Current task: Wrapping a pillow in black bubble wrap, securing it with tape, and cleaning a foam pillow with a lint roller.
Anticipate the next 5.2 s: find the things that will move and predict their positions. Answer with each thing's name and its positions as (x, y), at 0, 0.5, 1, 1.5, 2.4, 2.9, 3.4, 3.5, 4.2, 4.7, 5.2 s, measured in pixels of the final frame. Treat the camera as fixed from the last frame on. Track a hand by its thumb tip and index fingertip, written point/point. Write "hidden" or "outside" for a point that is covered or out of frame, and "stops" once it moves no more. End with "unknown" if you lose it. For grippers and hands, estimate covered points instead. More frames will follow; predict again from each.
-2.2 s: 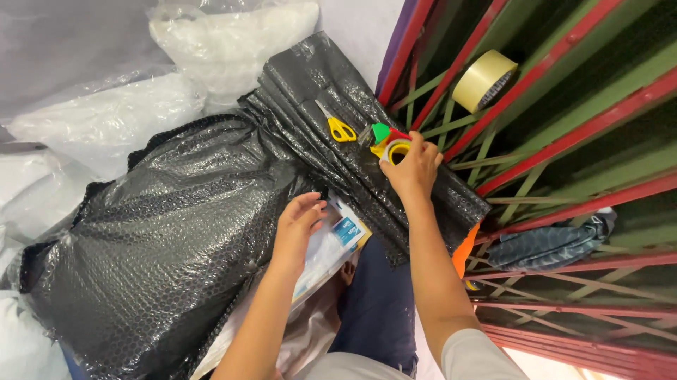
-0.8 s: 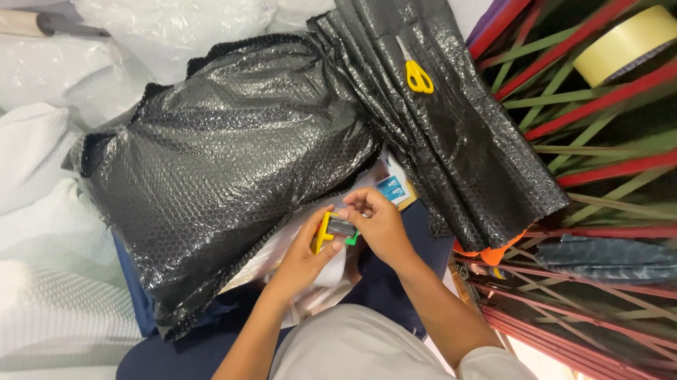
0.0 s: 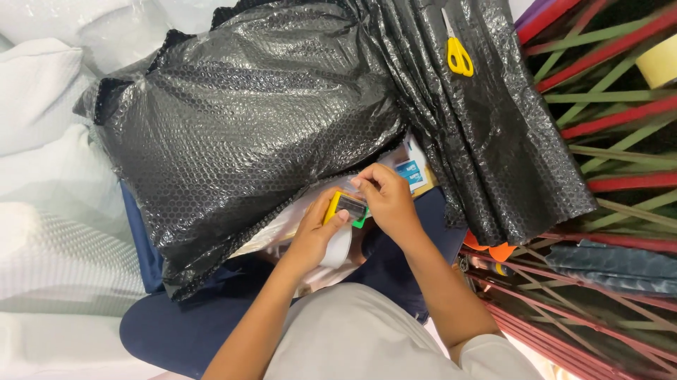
yellow tape dispenser: (342, 226) (339, 228) (340, 230) (353, 250) (358, 249) (352, 253) (331, 212) (321, 207) (307, 212) (291, 237) (290, 257)
yellow-handled scissors: (456, 50) (456, 50) (456, 50) (456, 50) (456, 50) (456, 50) (453, 48) (451, 48) (487, 30) (379, 139) (324, 142)
left hand: (347, 209)/(345, 188) (347, 209)/(348, 191) (347, 213)/(347, 194) (360, 238)/(368, 195) (368, 244)/(381, 194) (363, 248)/(379, 198) (336, 203)/(334, 133) (326, 196)/(319, 121) (311, 203)/(304, 131) (300, 229)/(292, 150) (301, 251)/(292, 176)
right hand: (352, 181)/(355, 185) (356, 181)/(356, 185) (365, 168)/(359, 171) (358, 178)/(355, 177) (371, 176)/(360, 168) (399, 125)/(361, 152) (462, 64)/(472, 70) (458, 64)/(469, 70) (488, 52)/(497, 50) (367, 165)/(370, 143) (309, 167)/(330, 140)

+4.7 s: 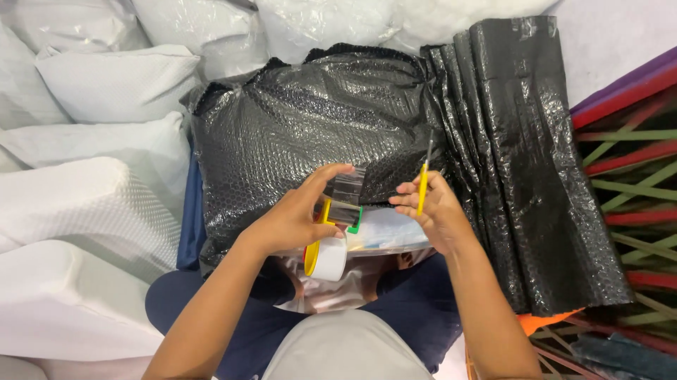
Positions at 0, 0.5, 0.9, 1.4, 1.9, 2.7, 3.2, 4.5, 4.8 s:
yellow tape dispenser: (331, 241) (324, 259) (314, 266) (299, 269) (298, 280) (299, 283) (298, 282) stops
yellow-handled scissors: (424, 179) (375, 171) (364, 174) (367, 211) (369, 233) (364, 227) (360, 225) stops
left hand: (340, 237)/(352, 167) (335, 257)/(345, 189) (327, 260)/(342, 199) (309, 262)/(319, 201) (307, 275)/(322, 213) (311, 278)/(326, 216) (309, 278)/(323, 214) (309, 275)/(323, 211) (310, 273)/(316, 200)
right hand: (409, 199)/(414, 182) (358, 188)/(381, 170) (348, 191)/(369, 172) (369, 228)/(372, 224) (388, 246)/(380, 244) (383, 237)/(372, 235) (370, 234)/(370, 233) (366, 230)/(370, 232) (374, 231)/(375, 230)

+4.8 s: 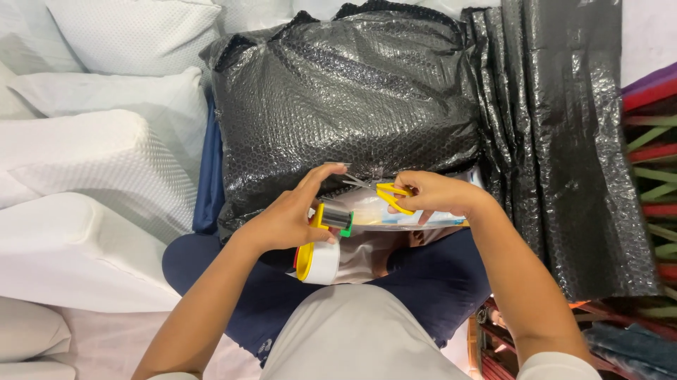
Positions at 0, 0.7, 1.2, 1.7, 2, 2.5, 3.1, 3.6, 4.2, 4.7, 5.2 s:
yellow tape dispenser: (323, 244) (453, 180) (491, 151) (555, 109) (593, 81) (594, 91) (557, 107) stops
yellow-handled scissors: (384, 192) (574, 168) (584, 177) stops
pillow in black bubble wrap: (344, 106) (344, 106) (344, 106) (344, 106) (344, 106) (344, 106) (344, 106) (344, 106) (311, 123) (317, 122) (323, 117)
piece of clear tape: (344, 168) (440, 88) (482, 69) (446, 67) (356, 167) (306, 190) (298, 215) (288, 233) (264, 215) (248, 215) hidden
left hand: (332, 241)/(344, 166) (461, 173)/(436, 89) (511, 138)/(474, 67) (461, 116)/(439, 68) (351, 180)/(352, 165) (298, 199)/(305, 189) (290, 218)/(303, 210) (266, 229)/(287, 231) (224, 253)/(214, 224) (229, 226)/(230, 220) (229, 205)/(225, 202)
right hand: (397, 204)/(398, 203) (566, 182)/(575, 185) (508, 183)/(517, 162) (566, 136)/(566, 139) (601, 96)/(597, 104) (625, 95)/(613, 103) (341, 217)/(335, 192) (285, 231)/(289, 234) (271, 205)/(273, 207) (253, 229)/(254, 212) (247, 210)/(243, 213)

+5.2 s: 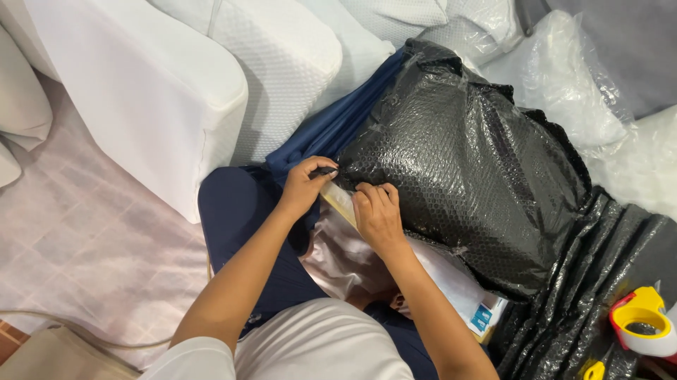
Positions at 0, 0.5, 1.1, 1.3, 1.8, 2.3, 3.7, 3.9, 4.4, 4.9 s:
pillow in black bubble wrap: (463, 174) (460, 169) (459, 166) (460, 168) (468, 167) (474, 166) (468, 152) stops
piece of clear tape: hidden hidden (389, 162) (387, 162) (373, 146) (362, 125) (357, 100) (356, 94) (356, 131) (360, 136)
left hand: (337, 174)/(337, 170) (319, 177)/(329, 166) (335, 163)/(340, 159) (337, 151)/(341, 150) (349, 144)/(351, 143) (350, 141)/(352, 140) (361, 139)/(357, 134) stops
right hand: (355, 193)/(356, 195) (358, 190)/(361, 188) (372, 189)/(380, 183) (372, 189)/(383, 181) (371, 162)/(380, 152) (362, 155)/(368, 124) (364, 130)/(361, 100) (354, 119)/(363, 94) (355, 120)/(357, 119) (360, 129)/(362, 126)

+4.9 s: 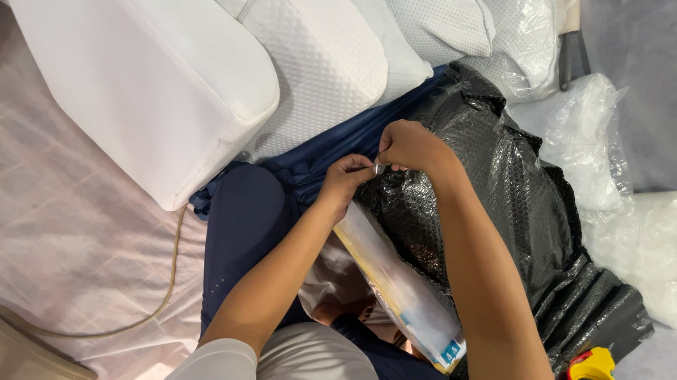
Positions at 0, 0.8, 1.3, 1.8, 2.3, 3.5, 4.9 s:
pillow in black bubble wrap: (478, 201) (480, 200) (479, 201) (482, 203) (480, 205) (470, 220) (547, 259)
left hand: (379, 172)/(374, 164) (376, 164)/(374, 161) (383, 174)/(369, 153) (381, 175)/(366, 151) (382, 170)/(366, 151) (385, 145)/(372, 144) (556, 63)/(519, 83)
right hand: (381, 162)/(383, 158) (385, 164)/(388, 160) (385, 150)/(391, 154) (389, 157)/(396, 152) (388, 148)/(398, 141) (468, 279)/(488, 270) (578, 376)/(584, 362)

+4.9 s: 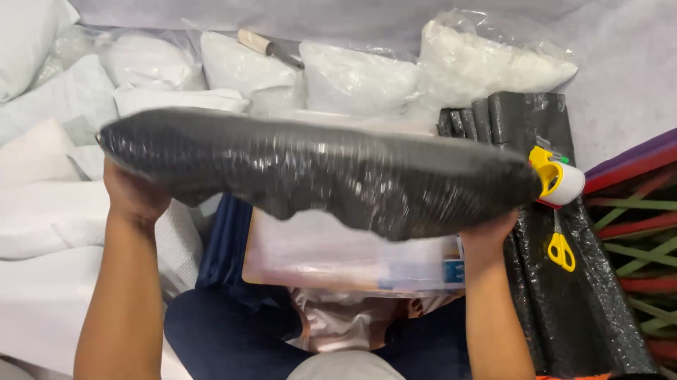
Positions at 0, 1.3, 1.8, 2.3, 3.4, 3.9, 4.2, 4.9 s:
pillow in black bubble wrap: (317, 171) (326, 221) (205, 216) outside outside stops
white contoured foam pillow: (53, 317) (53, 317) (53, 317) (53, 317) (53, 317) (57, 305) (52, 268) (300, 202)
left hand: (105, 137)/(168, 133) (284, 275)/(262, 268) (100, 351)/(20, 365) outside (125, 289)/(71, 303) (134, 343)/(125, 344) (103, 366)/(124, 367) (155, 269)/(145, 252)
right hand: (502, 193)/(492, 180) (381, 142)/(390, 150) (326, 149)/(320, 137) outside (140, 296)/(147, 264) (105, 299)/(121, 273) (140, 286)/(171, 262) (434, 270)/(437, 238)

